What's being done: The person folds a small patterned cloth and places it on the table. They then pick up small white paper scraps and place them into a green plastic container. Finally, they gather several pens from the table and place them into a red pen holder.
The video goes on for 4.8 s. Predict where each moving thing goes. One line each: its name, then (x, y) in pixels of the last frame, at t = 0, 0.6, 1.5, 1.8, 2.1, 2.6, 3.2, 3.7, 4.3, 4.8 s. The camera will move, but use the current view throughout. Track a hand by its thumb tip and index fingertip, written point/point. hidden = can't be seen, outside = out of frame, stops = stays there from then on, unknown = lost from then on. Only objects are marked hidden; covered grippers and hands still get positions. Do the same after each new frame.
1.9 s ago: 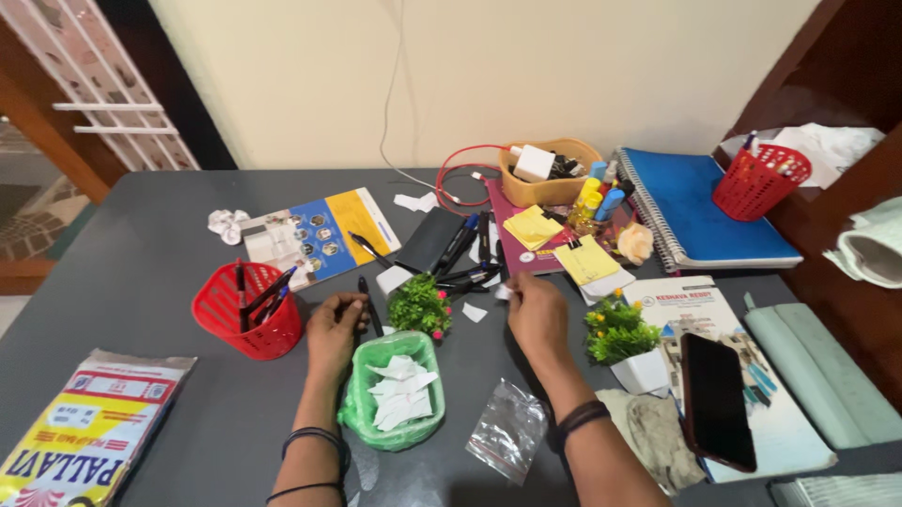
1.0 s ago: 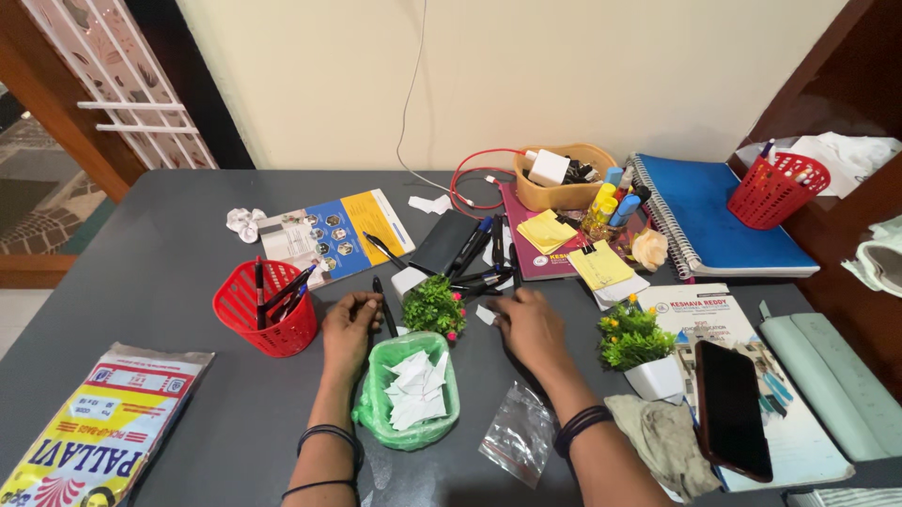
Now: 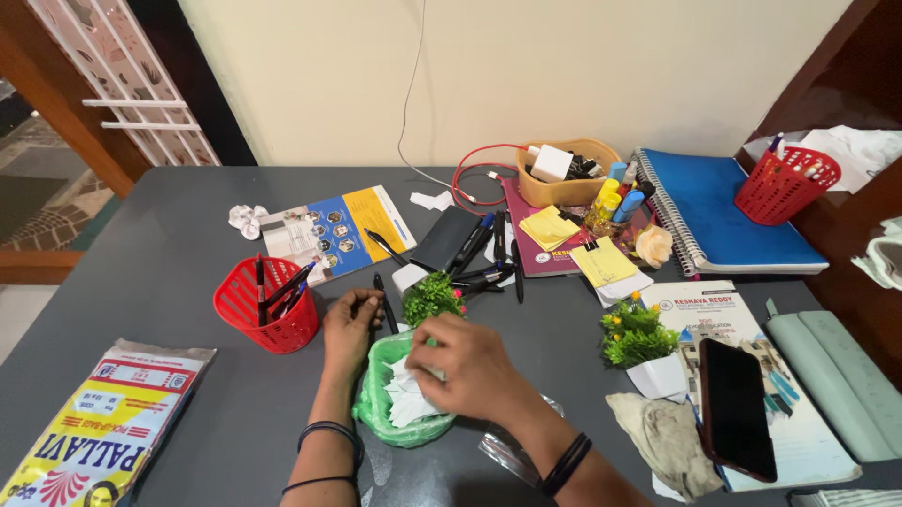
red plastic pen holder: (268, 304) (268, 304) (268, 304) (268, 304) (265, 305) (345, 298) (361, 297) (353, 300) (359, 296) (361, 296)
bunch of black pens: (482, 275) (482, 275) (475, 294) (496, 304) (492, 302) (477, 312) (505, 257) (339, 300) (366, 297) (366, 297)
black pen: hidden hidden hidden (438, 308) (438, 308) (438, 308) (438, 308) (438, 308) (460, 293) (462, 252)
left hand: (374, 299)/(379, 296) (372, 297)/(378, 292) (370, 292)/(379, 282) (227, 275)/(220, 263) (192, 287)/(226, 270) (299, 274)/(321, 264) (281, 288)/(315, 273) (294, 283)/(328, 276) stops
right hand: (418, 370)/(415, 365) (491, 319)/(502, 316) (477, 311)/(471, 282) (503, 298)/(492, 286) (484, 291)/(527, 274) (490, 314)/(472, 294) (471, 260)/(470, 249) (331, 286)/(342, 266) (491, 288)/(495, 278) (472, 265)/(475, 253)

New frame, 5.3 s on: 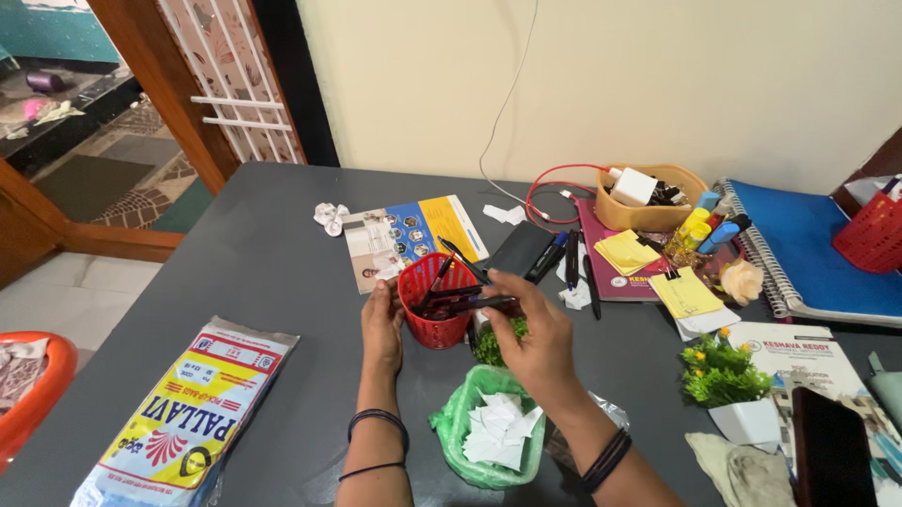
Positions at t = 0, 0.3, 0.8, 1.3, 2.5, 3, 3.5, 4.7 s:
small potted plant with pink flowers: (490, 342) (490, 342) (503, 342) (533, 347) (610, 333) stops
slim black pen: (476, 329) (476, 329) (476, 329) (476, 329) (500, 336) (482, 273) (424, 297) (424, 297)
right hand: (488, 309)/(496, 274) (527, 292)/(538, 255) (530, 321)/(512, 308) (537, 340)/(528, 318) (512, 330)/(500, 323) (501, 275)/(504, 258) (506, 267)/(519, 270) (494, 342)/(494, 332)

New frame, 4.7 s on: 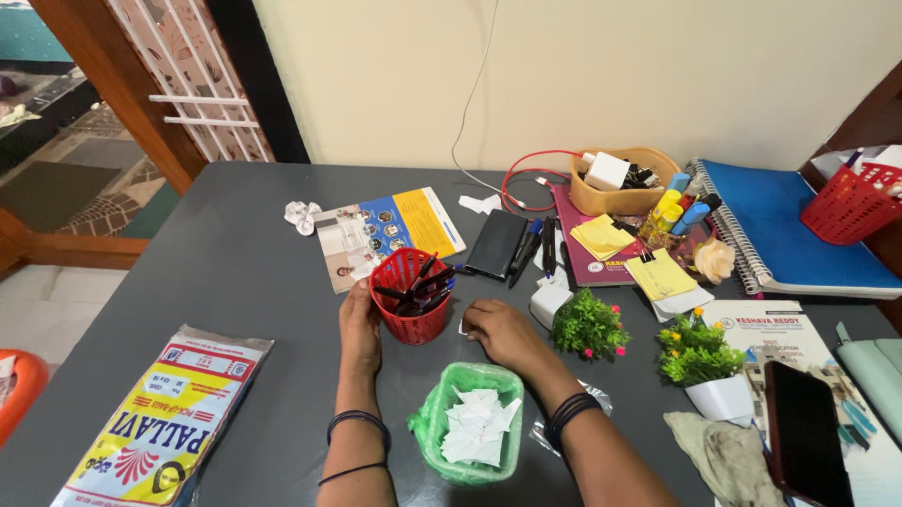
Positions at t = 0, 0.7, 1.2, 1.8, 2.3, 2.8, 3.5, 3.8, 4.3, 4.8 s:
red plastic pen holder: (411, 296) (411, 296) (413, 295) (412, 296) (413, 293) (413, 292) (404, 279) stops
small potted plant with pink flowers: (579, 320) (579, 320) (579, 320) (674, 333) (644, 311) stops
triangular white paper scrap: (462, 327) (468, 332) (468, 366) hidden hidden hidden hidden hidden hidden hidden
white paper scrap: hidden hidden hidden (552, 285) (546, 282) (478, 365) hidden hidden hidden hidden
left hand: (360, 282)/(381, 274) (363, 283)/(380, 274) (363, 281)/(384, 275) (361, 281)/(380, 273) (362, 280)/(383, 273) (362, 279)/(383, 272) (358, 269)/(373, 245) (498, 307)/(526, 300) (456, 300)/(489, 300) (451, 294)/(475, 291)
right hand: (469, 334)/(468, 324) (472, 328)/(468, 325) (470, 375)/(472, 365) (580, 318)/(588, 303) (543, 288)/(560, 282) (486, 373)/(487, 358) (550, 294)/(561, 285) (555, 288)/(559, 283) (550, 285)/(562, 283) (554, 269)/(558, 269)

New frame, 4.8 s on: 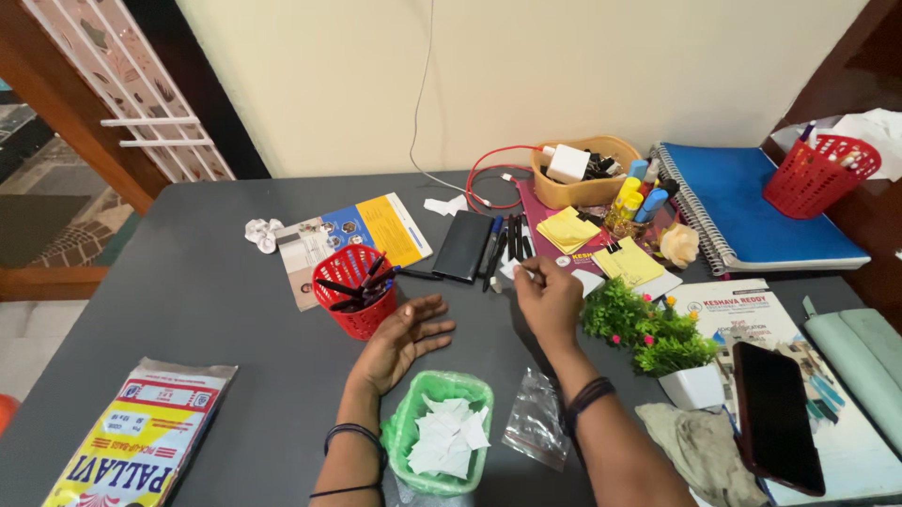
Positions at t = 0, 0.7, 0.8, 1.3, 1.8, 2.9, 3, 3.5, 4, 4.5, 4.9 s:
marker with blue cap: (490, 244) (490, 244) (490, 244) (476, 242) (454, 307) stops
black click pen with blue tip: (514, 238) (514, 238) (514, 238) (512, 274) (508, 331) (485, 337) stops
black power bank: (462, 245) (462, 245) (462, 245) (449, 244) (440, 245) stops
white paper scrap with writing: (513, 269) (462, 390) (462, 390) (462, 390) (462, 390) (462, 390) (462, 390) (462, 390) (462, 390) hidden hidden
larger white paper scraps: hidden hidden hidden (506, 246) (488, 281) (490, 285) (486, 293) (493, 332) (476, 348) (482, 357) (484, 357)
right hand: (513, 272)/(518, 271) (473, 302)/(476, 283) (483, 293)/(492, 258) (453, 290)/(467, 248) (524, 310)/(526, 296) (498, 292)/(506, 273) (499, 301)/(509, 274) (499, 332)/(502, 314) (478, 338)/(482, 331) (443, 418)/(445, 416) (461, 374)/(463, 368)

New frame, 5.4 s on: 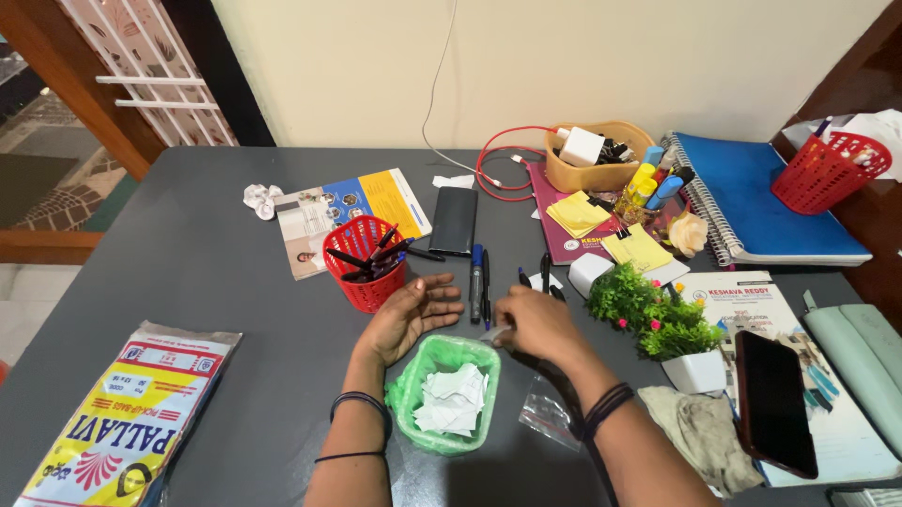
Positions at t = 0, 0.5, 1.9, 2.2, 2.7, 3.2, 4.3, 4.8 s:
black click pen: (545, 272) (545, 272) (545, 272) (545, 272) (545, 272) (545, 272) (551, 270) (494, 291)
plain black pen: (570, 323) (570, 323) (570, 323) (565, 312) (558, 293) (387, 226) hidden hidden
small white eraser: (509, 305) (509, 305) (380, 253) hidden hidden hidden hidden hidden
left hand: (421, 279)/(450, 278) (423, 278)/(451, 276) (430, 293)/(447, 278) (426, 284)/(448, 278) (428, 283)/(450, 277) (432, 295)/(447, 280) (427, 282)/(449, 276) (428, 282)/(450, 276)
right hand: (496, 346)/(505, 326) (445, 402)/(445, 406) (390, 249)/(400, 232) (521, 270)/(531, 266) (547, 297)/(560, 285) (382, 243)/(382, 186) (545, 287)/(560, 268) (563, 285)/(559, 283)

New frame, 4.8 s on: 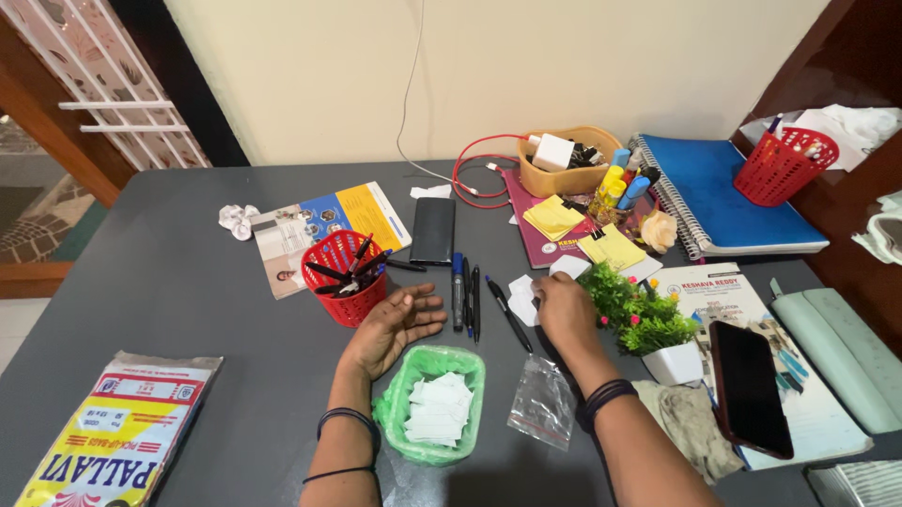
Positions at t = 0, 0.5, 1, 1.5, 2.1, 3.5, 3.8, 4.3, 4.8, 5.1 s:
white paper piece: (523, 300) (515, 316) (521, 305) (439, 385) (439, 385) hidden hidden hidden hidden hidden
white paper slip: hidden (511, 220) (511, 220) (511, 220) (511, 220) (509, 224) (509, 237) (510, 261) (511, 287) (492, 282)
right hand: (541, 290)/(538, 288) (514, 330)/(522, 294) (523, 287)/(522, 285) (467, 328)/(468, 316) (507, 312)/(521, 301) (487, 256)/(501, 226) (481, 246)/(496, 222) (509, 296)/(499, 278) (514, 293)/(524, 285) (499, 290)/(501, 285)

